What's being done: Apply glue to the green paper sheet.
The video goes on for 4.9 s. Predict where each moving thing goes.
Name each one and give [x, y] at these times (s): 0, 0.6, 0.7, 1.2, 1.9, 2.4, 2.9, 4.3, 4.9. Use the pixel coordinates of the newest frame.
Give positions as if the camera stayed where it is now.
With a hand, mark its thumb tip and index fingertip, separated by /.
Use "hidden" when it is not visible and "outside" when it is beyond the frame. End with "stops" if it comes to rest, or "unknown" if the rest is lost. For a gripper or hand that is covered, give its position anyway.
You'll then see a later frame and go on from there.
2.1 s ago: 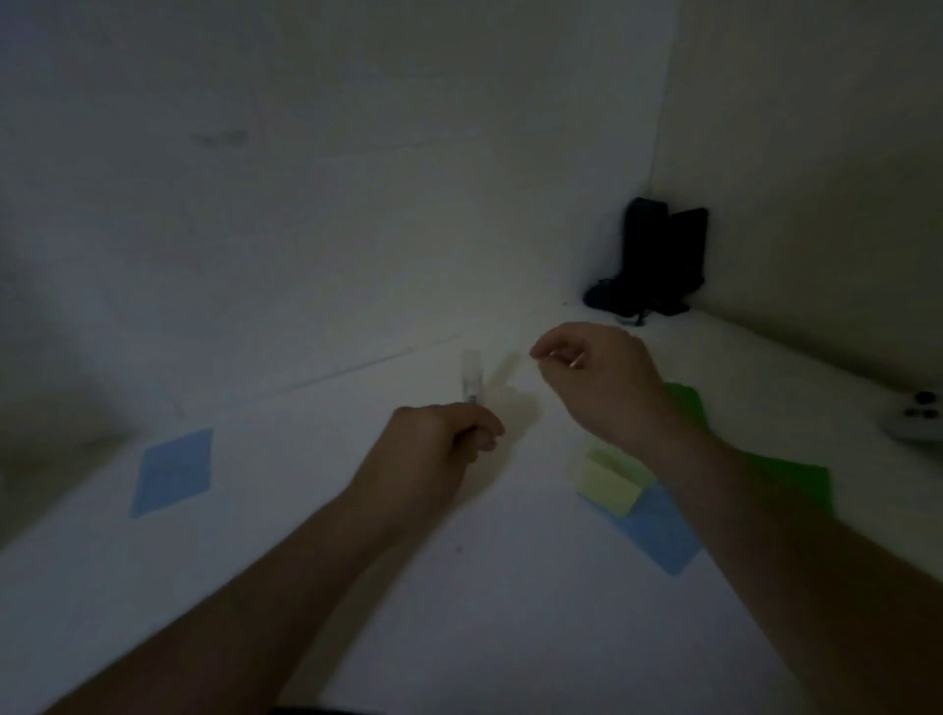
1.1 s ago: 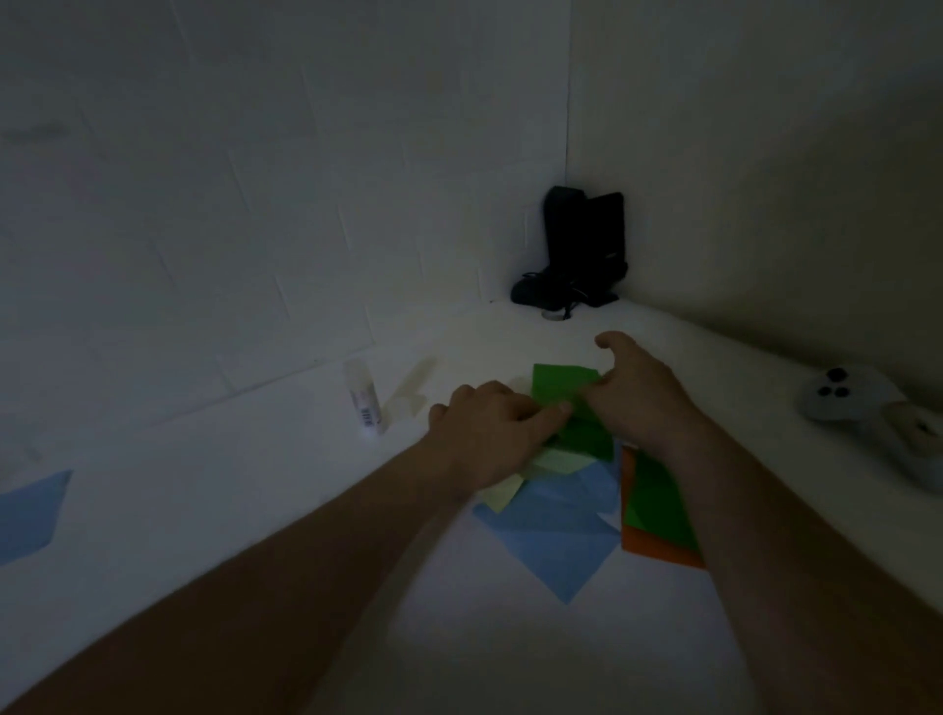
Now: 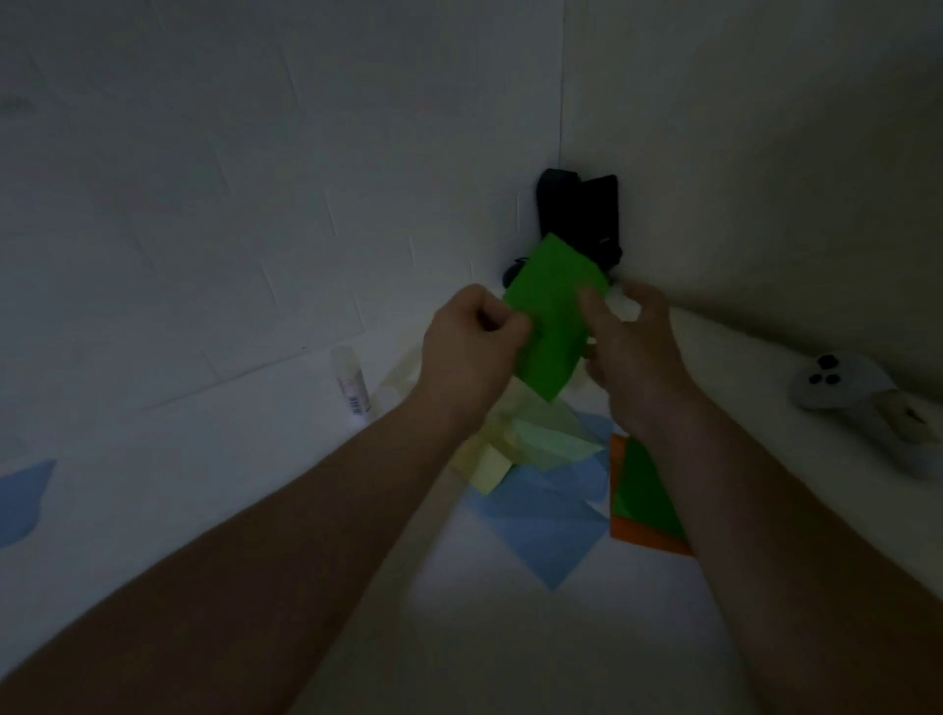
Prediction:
green paper sheet: [554, 314] [306, 530] [301, 531] [279, 520] [302, 581] [320, 575] [330, 581] [331, 584] [313, 586]
green paper sheet: hidden [456, 445] [472, 443] stops
white glue stick: [351, 383] [351, 383] [351, 383] [343, 382] [358, 380] [361, 429] [312, 471] [288, 479] [351, 470]
left hand: [518, 323]/[500, 332] [309, 503]/[336, 480] [315, 496]/[336, 481] [311, 503]/[289, 487] [320, 539]/[325, 518] [306, 547]/[295, 502] [317, 547]/[285, 509] [313, 555]/[324, 485] [296, 567]/[311, 488]
right hand: [575, 287]/[609, 285] [476, 428]/[464, 356] [489, 411]/[484, 350] [304, 401]/[351, 392] [331, 399]/[350, 384] [295, 426]/[349, 440] [266, 491]/[302, 481] [247, 501]/[274, 492] [299, 505]/[341, 484]

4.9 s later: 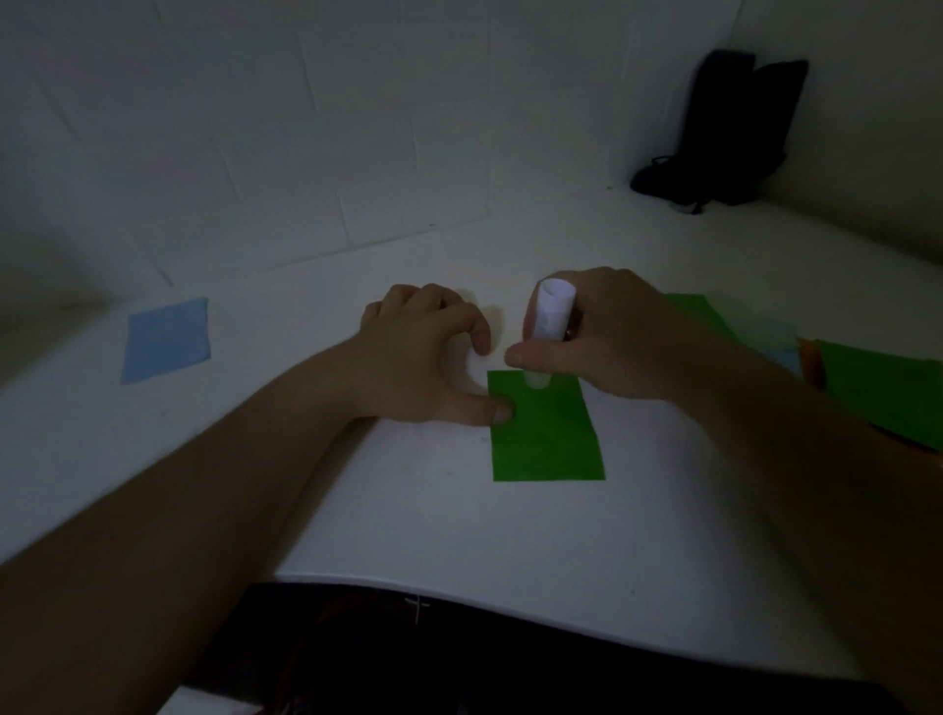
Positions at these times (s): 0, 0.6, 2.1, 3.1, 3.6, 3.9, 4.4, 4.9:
white glue stick: [548, 332] [570, 280] [518, 328] [501, 337] [501, 338] [518, 331] [571, 340] [518, 341]
left hand: [503, 413]/[487, 350] [500, 420]/[491, 350] [511, 419]/[491, 342] [502, 428]/[489, 341] [501, 427]/[490, 339] [501, 429]/[489, 349] stops
right hand: [504, 356]/[537, 345] [527, 298]/[551, 300] [496, 343]/[522, 339] [478, 350]/[497, 349] [479, 351]/[499, 352] [488, 340]/[505, 343] [551, 354]/[568, 361] [489, 355]/[509, 350]

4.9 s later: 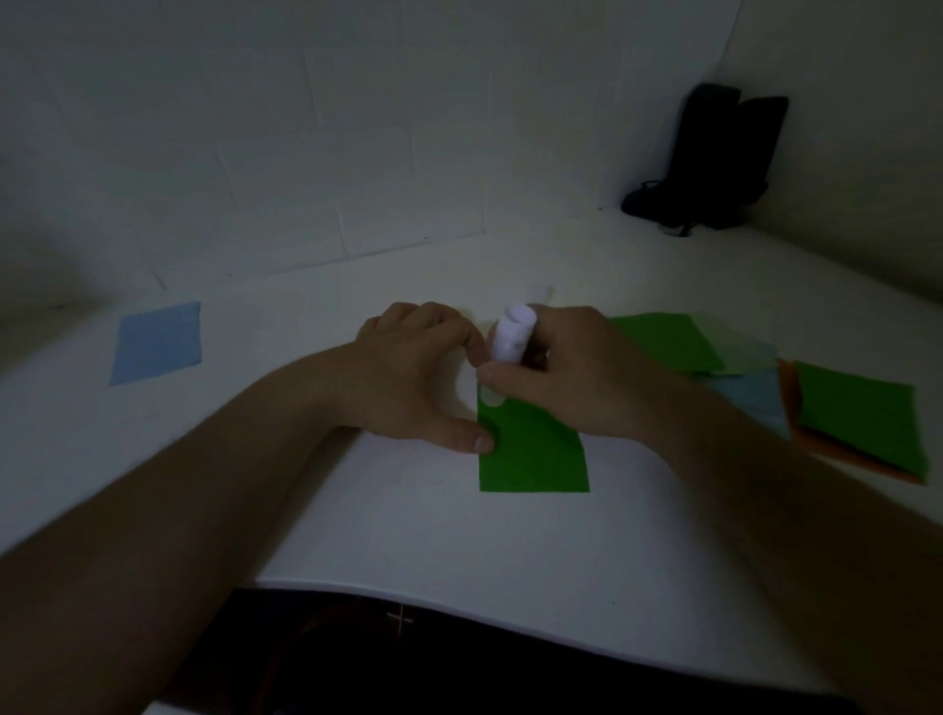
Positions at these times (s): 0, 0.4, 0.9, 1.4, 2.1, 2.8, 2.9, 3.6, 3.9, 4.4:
white glue stick: [507, 354] [563, 355] [555, 358] [539, 344] [515, 357] [534, 325] [549, 307] [553, 357] [575, 339] [520, 351]
right hand: [479, 366]/[498, 362] [544, 364]/[561, 375] [534, 374]/[532, 369] [513, 353]/[530, 364] [492, 369]/[514, 372] [503, 336]/[515, 342] [516, 310]/[522, 321] [525, 372]/[537, 375] [547, 355]/[560, 361] [488, 365]/[512, 369]

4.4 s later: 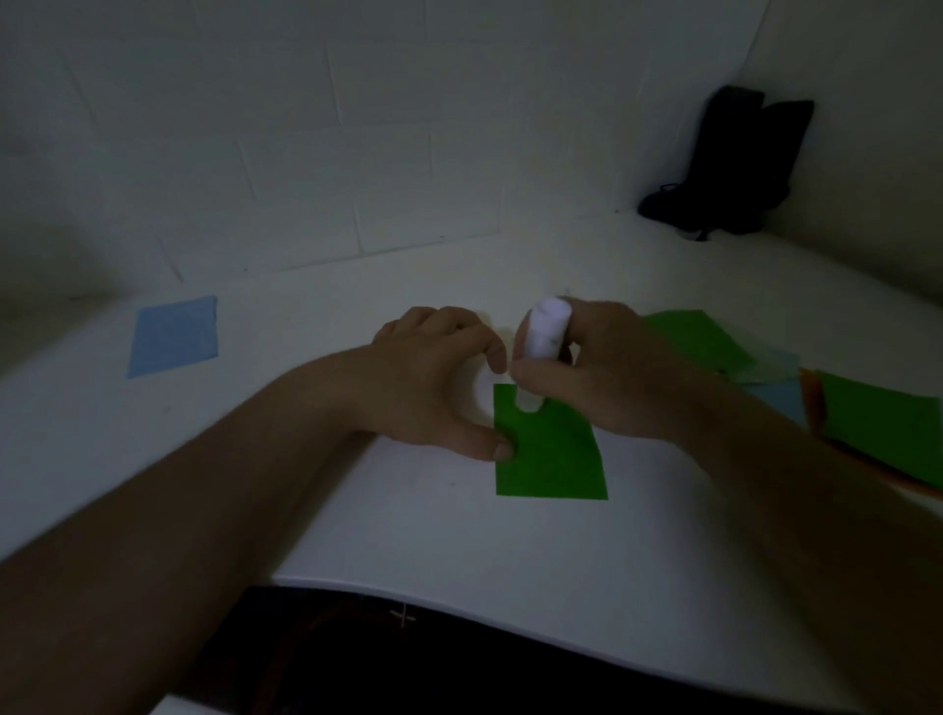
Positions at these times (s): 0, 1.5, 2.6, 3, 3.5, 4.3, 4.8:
white glue stick: [541, 354] [590, 368] [608, 347] [530, 372] [536, 365] [546, 362] [534, 381]
right hand: [508, 367]/[532, 372] [569, 378]/[585, 389] [574, 353]/[600, 375] [503, 386]/[522, 388] [501, 377]/[519, 378] [515, 366]/[533, 370] [510, 392]/[535, 392]

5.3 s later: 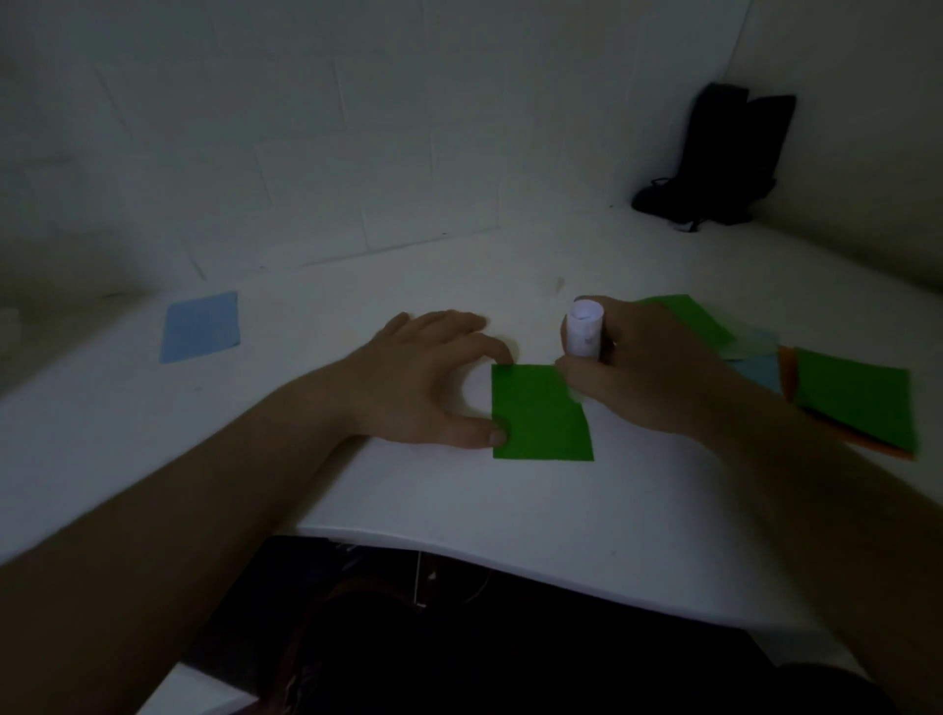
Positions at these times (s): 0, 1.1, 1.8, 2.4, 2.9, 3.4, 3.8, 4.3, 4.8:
white glue stick: [582, 348] [583, 353] [575, 351] [531, 317] [517, 363] [528, 358] [509, 345] [514, 354] [538, 340]
right hand: [555, 354]/[587, 363] [566, 356]/[583, 367] [548, 364]/[555, 367] [503, 334]/[526, 337] [492, 376]/[501, 368] [500, 369]/[515, 365] [481, 358]/[492, 350] [487, 362]/[496, 355] [511, 351]/[531, 355]

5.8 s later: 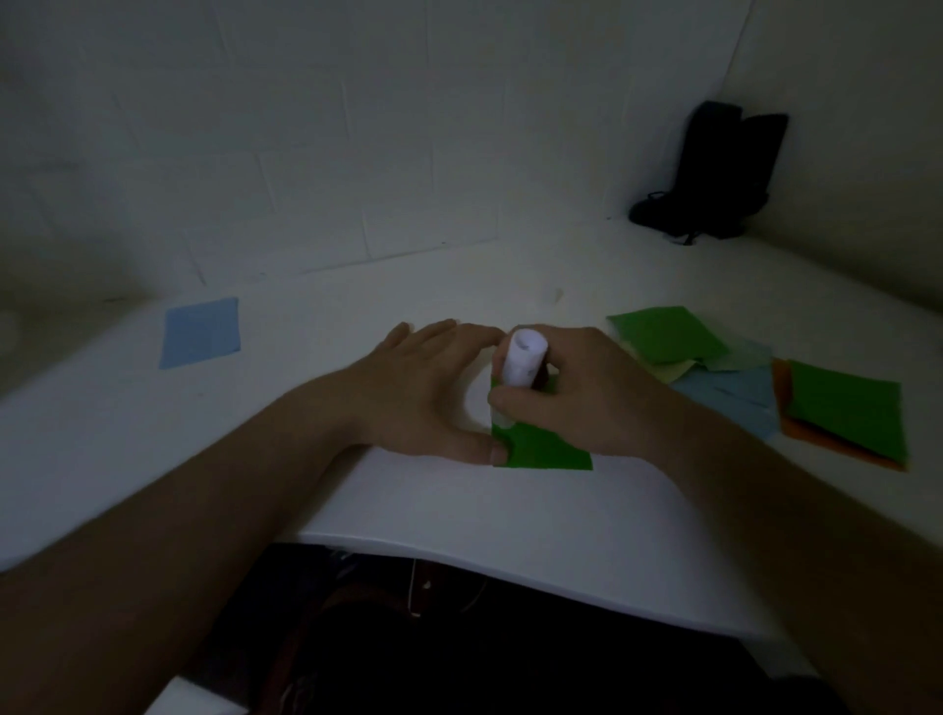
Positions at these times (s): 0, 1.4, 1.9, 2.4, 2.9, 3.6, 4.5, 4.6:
white glue stick: [517, 377] [584, 359] [590, 380] [585, 376] [547, 376] [538, 321] [572, 335] [580, 331]
right hand: [496, 391]/[507, 383] [548, 374]/[558, 374] [563, 389]/[580, 398] [567, 391]/[568, 394] [531, 393]/[538, 390] [514, 326]/[524, 316] [548, 348]/[565, 351] [552, 343]/[571, 346]

